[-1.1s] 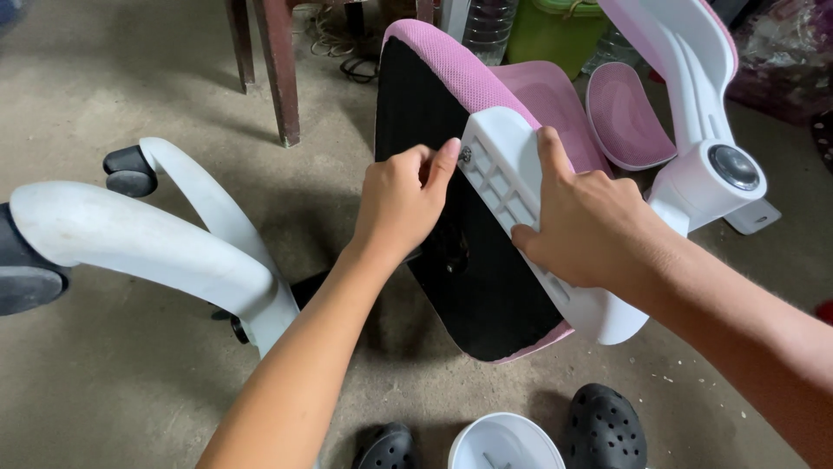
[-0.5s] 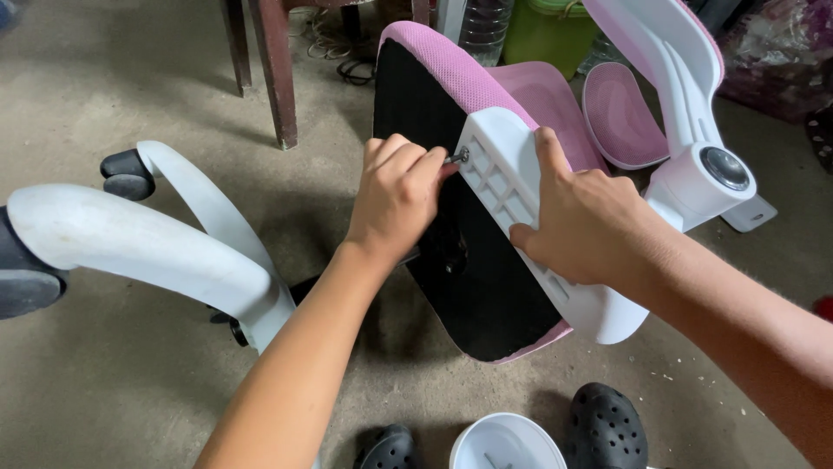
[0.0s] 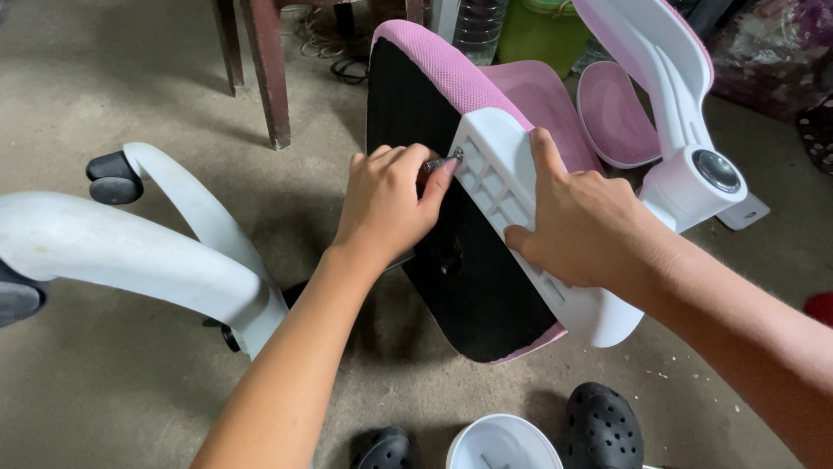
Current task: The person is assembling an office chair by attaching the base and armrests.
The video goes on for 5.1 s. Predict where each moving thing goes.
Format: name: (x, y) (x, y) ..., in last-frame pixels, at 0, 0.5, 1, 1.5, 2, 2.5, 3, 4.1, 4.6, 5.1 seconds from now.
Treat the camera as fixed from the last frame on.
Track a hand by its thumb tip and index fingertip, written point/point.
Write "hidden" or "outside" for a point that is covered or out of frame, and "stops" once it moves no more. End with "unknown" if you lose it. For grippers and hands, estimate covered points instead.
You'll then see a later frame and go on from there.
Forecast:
small screwdriver with metal bit: (429, 165) (437, 163) (439, 165) (432, 169) (438, 166) (431, 164) (439, 165) (438, 168) (429, 188) (442, 208)
left hand: (450, 165)/(434, 176) (441, 170)/(434, 170) (441, 148)/(436, 184) (465, 175)/(432, 137) (441, 166)/(435, 157) (443, 161)/(433, 188) (432, 154)/(424, 197) (429, 146)/(419, 202) (448, 192)/(438, 174) (451, 205)/(441, 205)

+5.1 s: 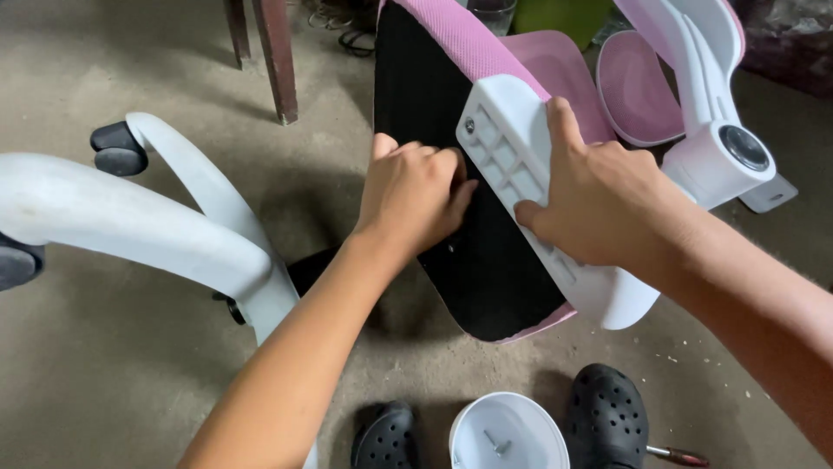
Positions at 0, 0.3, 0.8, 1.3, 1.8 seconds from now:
small screwdriver with metal bit: (454, 185) (438, 212) hidden hidden hidden
left hand: (464, 182)/(453, 182) (454, 236)/(440, 238) (211, 373)/(206, 402) (350, 318)/(351, 315) (265, 350)/(251, 345)
right hand: (529, 216)/(574, 102) (528, 218)/(573, 104) (543, 216)/(584, 114) (554, 196)/(602, 97) (535, 205)/(579, 93)

